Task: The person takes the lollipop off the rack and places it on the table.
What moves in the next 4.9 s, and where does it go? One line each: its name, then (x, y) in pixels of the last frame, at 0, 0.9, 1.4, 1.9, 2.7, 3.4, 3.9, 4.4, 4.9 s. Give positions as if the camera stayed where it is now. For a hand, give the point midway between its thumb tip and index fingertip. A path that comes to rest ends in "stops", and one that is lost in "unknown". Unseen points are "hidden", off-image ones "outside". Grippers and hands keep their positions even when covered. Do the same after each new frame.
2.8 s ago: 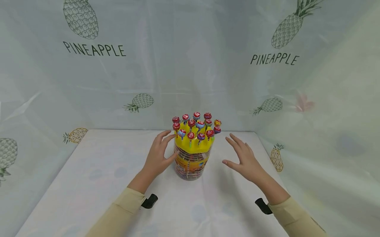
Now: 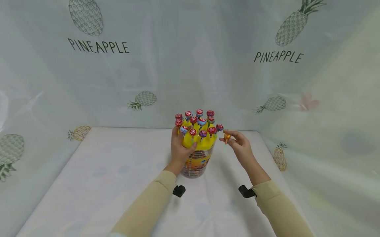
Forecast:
orange lollipop: (227, 137) (218, 166) stops
purple lollipop: (219, 128) (219, 128) (219, 128) (219, 128) (219, 128) (219, 128) (219, 128) (220, 126) (225, 133)
right hand: (229, 137) (219, 168) (218, 167) (218, 168) (223, 156) (225, 134) (221, 129) (222, 127) (227, 134)

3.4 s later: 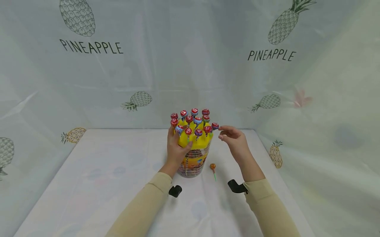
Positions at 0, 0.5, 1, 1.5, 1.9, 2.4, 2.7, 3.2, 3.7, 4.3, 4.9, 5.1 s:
purple lollipop: (215, 126) (214, 126) (215, 125) (220, 132) (220, 144) (219, 153) (221, 157) (220, 164) stops
right hand: (221, 132) (217, 127) (217, 126) (222, 132) (221, 144) (222, 153) (222, 158) (222, 164) (221, 166) (221, 166) (222, 161) (222, 154)

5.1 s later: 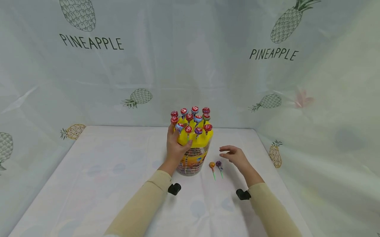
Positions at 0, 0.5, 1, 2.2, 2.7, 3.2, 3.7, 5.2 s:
red lollipop: (208, 128) (208, 128) (208, 128) (217, 125) (223, 134) (227, 144) (229, 152) (226, 163)
right hand: (222, 153) (215, 140) (212, 130) (218, 124) (224, 134) (228, 145) (231, 152) (227, 164)

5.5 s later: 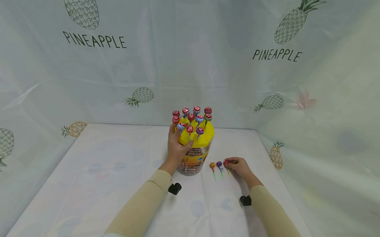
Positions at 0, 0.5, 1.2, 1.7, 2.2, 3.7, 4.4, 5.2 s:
green lollipop: (208, 117) (208, 117) (208, 117) (208, 117) (208, 117) (209, 116) (218, 116) (228, 140)
right hand: (228, 164) (228, 164) (230, 150) (221, 136) (214, 125) (212, 117) (222, 115) (232, 140)

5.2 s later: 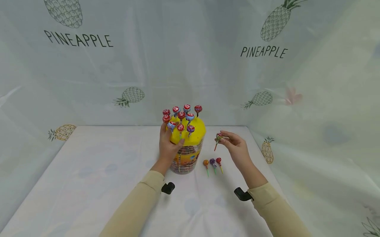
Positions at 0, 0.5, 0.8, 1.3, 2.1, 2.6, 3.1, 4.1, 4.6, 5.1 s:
green lollipop: (218, 138) (223, 148) (224, 153) (225, 159) stops
right hand: (223, 137) (226, 148) (227, 152) (227, 159) (227, 161) (226, 161) (228, 158) (210, 137) (197, 130) (190, 130)

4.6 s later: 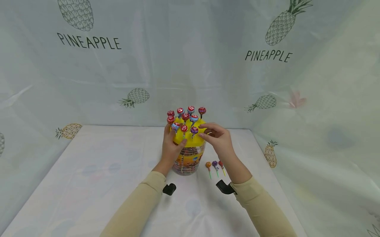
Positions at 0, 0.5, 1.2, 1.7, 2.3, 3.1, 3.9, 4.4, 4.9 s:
purple lollipop: (194, 130) (195, 130) (209, 132) (218, 143) (231, 155) (234, 162) stops
right hand: (201, 131) (194, 131) (211, 131) (221, 141) (232, 156) (239, 163) (237, 163) (237, 160) (229, 140)

